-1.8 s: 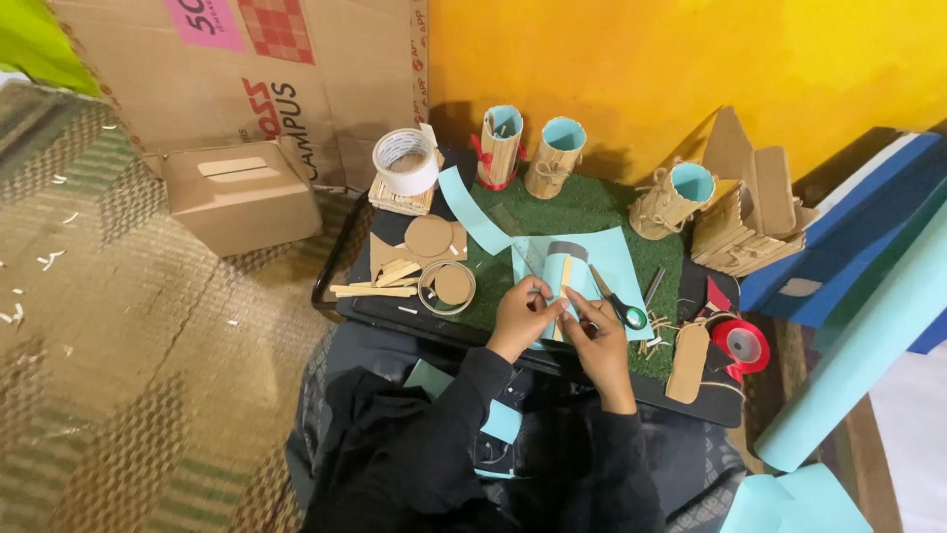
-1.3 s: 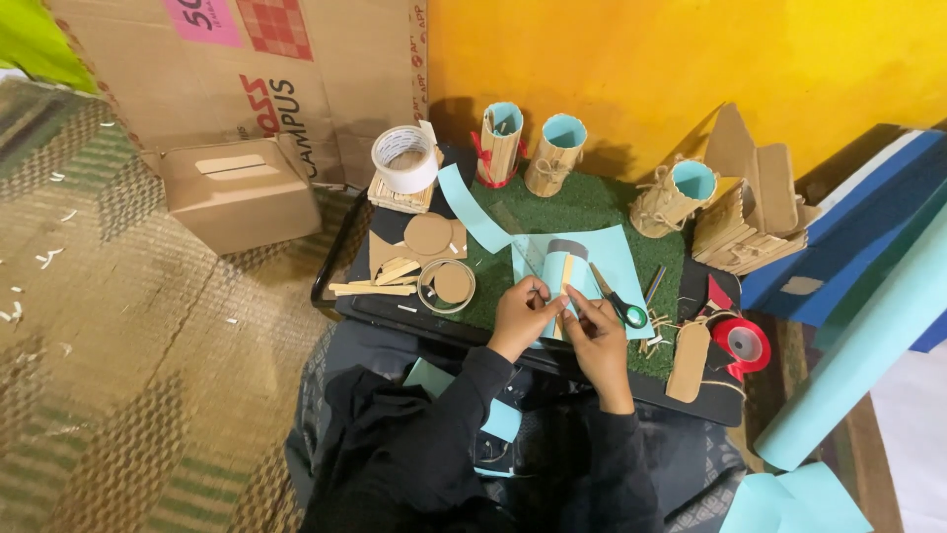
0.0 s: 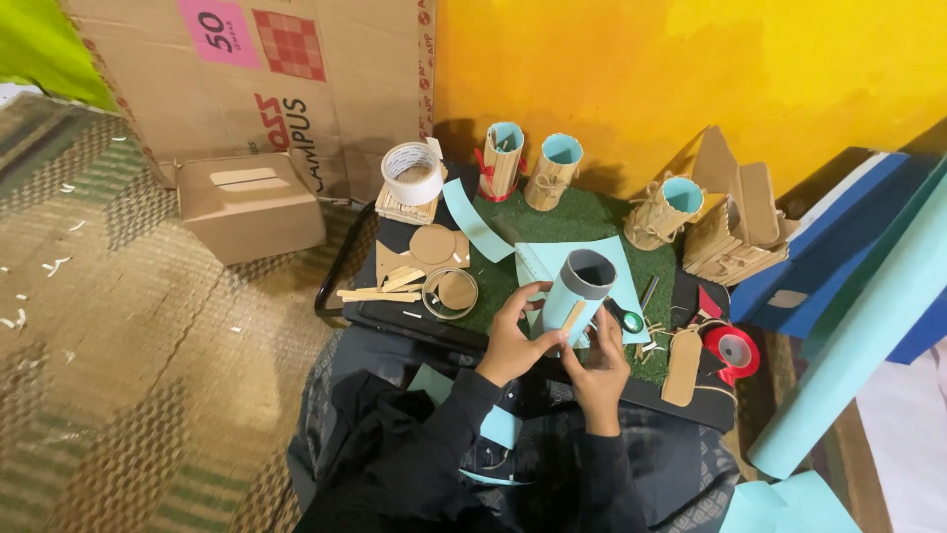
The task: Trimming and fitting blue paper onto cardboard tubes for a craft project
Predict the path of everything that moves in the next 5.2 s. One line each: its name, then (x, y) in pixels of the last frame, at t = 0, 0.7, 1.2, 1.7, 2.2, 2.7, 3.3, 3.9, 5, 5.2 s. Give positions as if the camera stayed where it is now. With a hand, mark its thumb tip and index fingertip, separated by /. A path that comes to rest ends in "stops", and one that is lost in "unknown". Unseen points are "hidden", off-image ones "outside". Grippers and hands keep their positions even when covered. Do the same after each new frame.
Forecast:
light blue paper tube: (571, 306) (565, 331) (555, 342) (550, 353) (500, 340) (501, 339) (503, 338) (508, 340) (536, 330) (524, 327)
gray tube: (582, 286) (589, 304) (572, 308) (604, 314) (627, 266) (560, 281) (554, 299) (553, 305) (550, 336) (550, 336)
wooden craft stick: (571, 320) (536, 290) (491, 288) stops
left hand: (567, 334)/(551, 284) (534, 308)/(539, 297) (587, 354)/(559, 290) (556, 391)/(545, 333) (506, 384)/(499, 321) (512, 385)/(498, 317) (515, 383)/(498, 318) (522, 383)/(500, 314) (504, 356)/(493, 336) (506, 346)/(504, 332)
right hand: (557, 341)/(603, 307) (552, 356)/(585, 310) (579, 339)/(587, 315) (658, 283)/(653, 287) (687, 268)/(670, 280) (599, 288)/(611, 291) (580, 306)/(614, 287) (591, 326)/(619, 304) (579, 357)/(579, 353) (596, 353)/(595, 334)

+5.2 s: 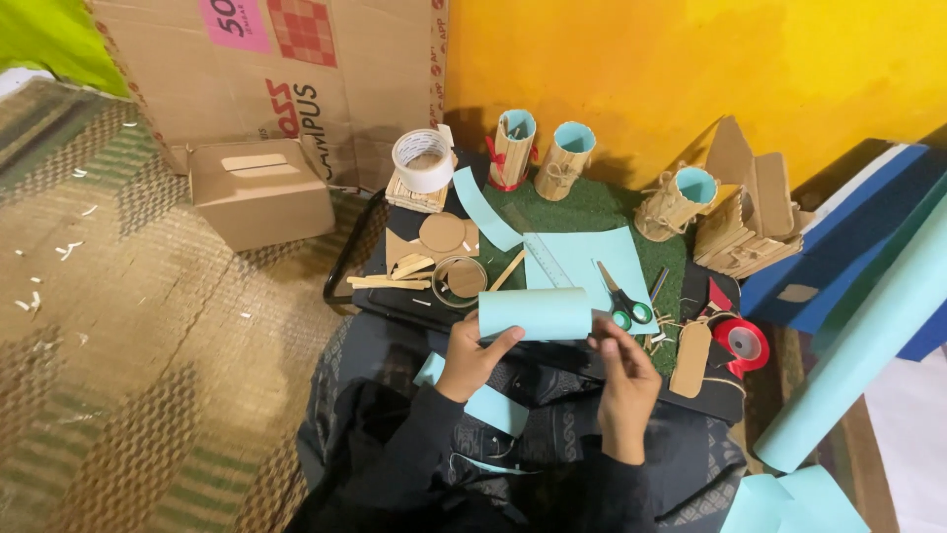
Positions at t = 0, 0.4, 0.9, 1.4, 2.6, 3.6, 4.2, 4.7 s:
light blue paper tube: (536, 315) (499, 302) (490, 292) (488, 293) (506, 291) (508, 296) (530, 349) (536, 362)
green-handled scissors: (620, 299) (622, 298) (621, 295) (620, 295) (677, 279) (617, 344) (616, 396) (622, 420)
left hand: (517, 334)/(515, 321) (459, 306)/(474, 296) (477, 312)/(476, 300) (479, 318)/(477, 308) (497, 308)/(496, 303) (489, 320)/(493, 316) (505, 369)/(489, 381) (510, 386)/(502, 384)
right hand: (607, 343)/(607, 324) (613, 318)/(639, 312) (624, 316)/(649, 301) (627, 322)/(645, 292) (672, 297)/(689, 252) (612, 405)/(618, 337) (570, 470)/(591, 392) (568, 489)/(598, 414)

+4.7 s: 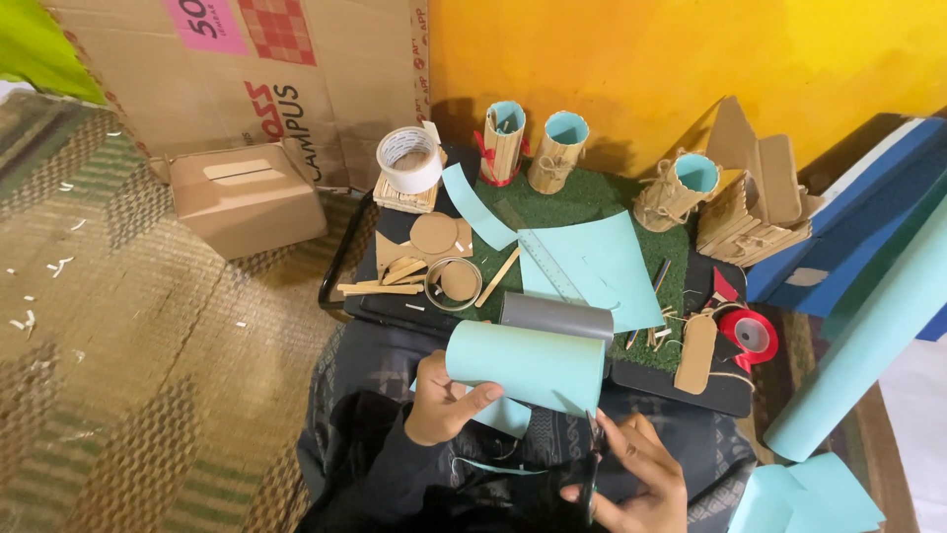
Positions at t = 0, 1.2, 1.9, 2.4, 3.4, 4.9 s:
light blue paper tube: (524, 366) (524, 378) (520, 388) (520, 392) (518, 395) (561, 385)
green-handled scissors: (593, 452) (598, 459) (597, 468) (598, 467) (596, 469) (599, 494)
left hand: (498, 392)/(489, 390) (500, 404)/(491, 400) (499, 417)/(489, 411) (499, 422)/(487, 417) (498, 427)/(492, 408) (466, 426)/(458, 321)
right hand: (562, 492)/(591, 415) (572, 506)/(595, 439) (576, 520)/(595, 450) (577, 517)/(589, 458) (578, 527)/(590, 466) outside/(588, 464)

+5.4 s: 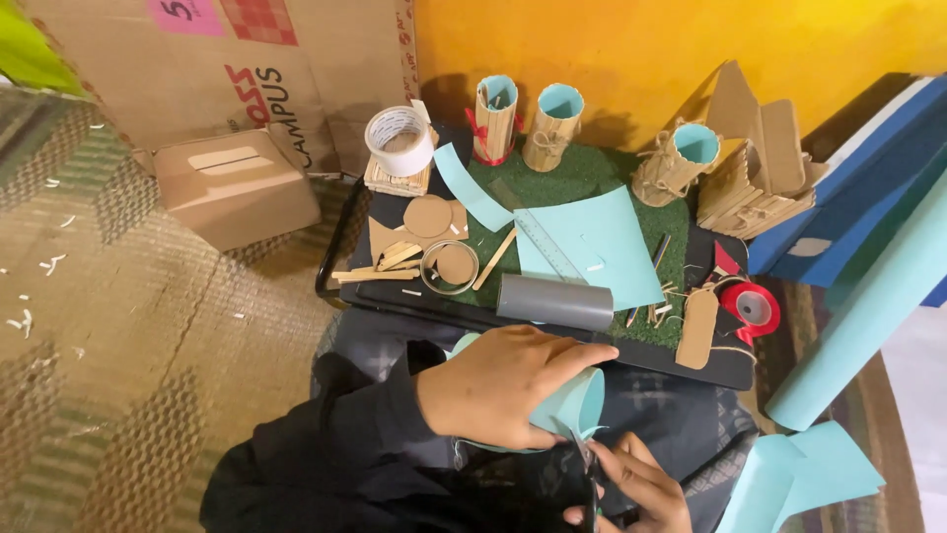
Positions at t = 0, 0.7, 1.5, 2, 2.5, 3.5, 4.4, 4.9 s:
light blue paper tube: (545, 389) (538, 386) (530, 379) (529, 376) (527, 375) (528, 375) (529, 380) (533, 383)
left hand: (559, 430)/(605, 348) (552, 428)/(599, 339) (556, 425)/(593, 324) (560, 404)/(595, 318) (568, 370)/(594, 312) (569, 363)/(594, 314) (568, 369)/(599, 325) (575, 375)/(603, 330)

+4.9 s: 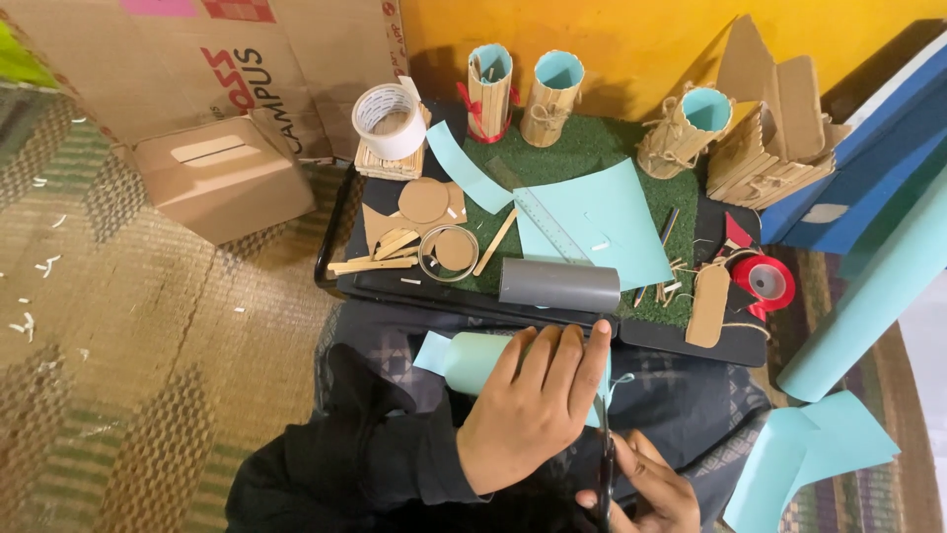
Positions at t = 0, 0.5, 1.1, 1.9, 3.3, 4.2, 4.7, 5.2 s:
light blue paper tube: (527, 373) (528, 371) (540, 369) (532, 405) (546, 376) (544, 367) (536, 366) (531, 362)
green-handled scissors: (605, 449) (606, 447) (608, 445) (595, 476) (598, 454) (602, 455) (602, 448) (603, 443)
left hand: (571, 362)/(598, 315) (574, 362)/(599, 316) (579, 369)/(602, 322) (528, 458)/(599, 388) (547, 427)/(586, 337) (562, 406)/(588, 325) (560, 404)/(589, 316) (563, 400)/(586, 306)
right hand: (574, 500)/(599, 433) (575, 499)/(599, 432) (582, 494)/(605, 431) (581, 521)/(589, 454) (576, 504)/(596, 439) stops

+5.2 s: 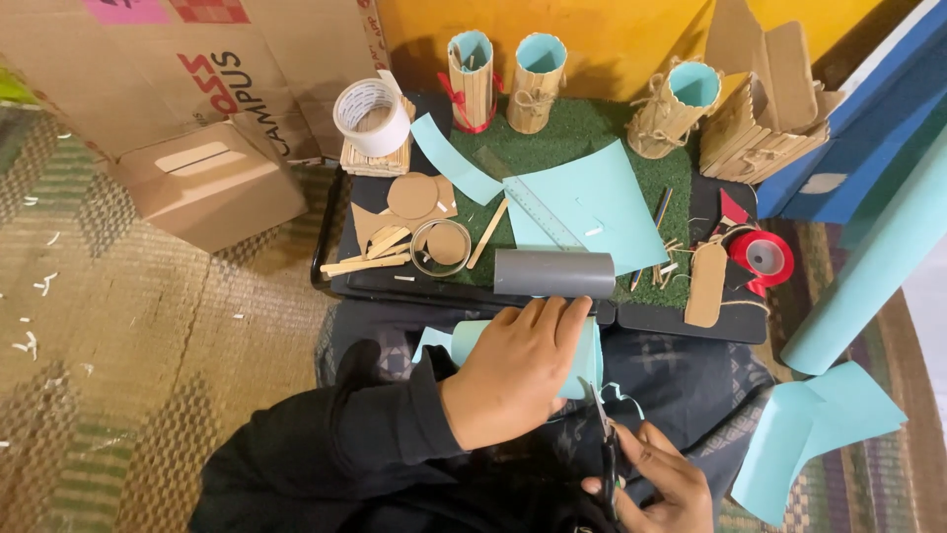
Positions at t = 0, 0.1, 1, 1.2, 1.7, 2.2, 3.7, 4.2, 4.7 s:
light blue paper tube: (528, 355) (528, 356) (529, 358) (531, 362) (536, 366) (539, 370) stops
left hand: (563, 392)/(581, 296) (563, 389)/(580, 295) (564, 345)/(583, 290) (567, 350)/(589, 294) (573, 351)/(593, 300) (578, 352)/(601, 308) (577, 361)/(603, 320) (586, 362)/(606, 324) (591, 362)/(606, 328)

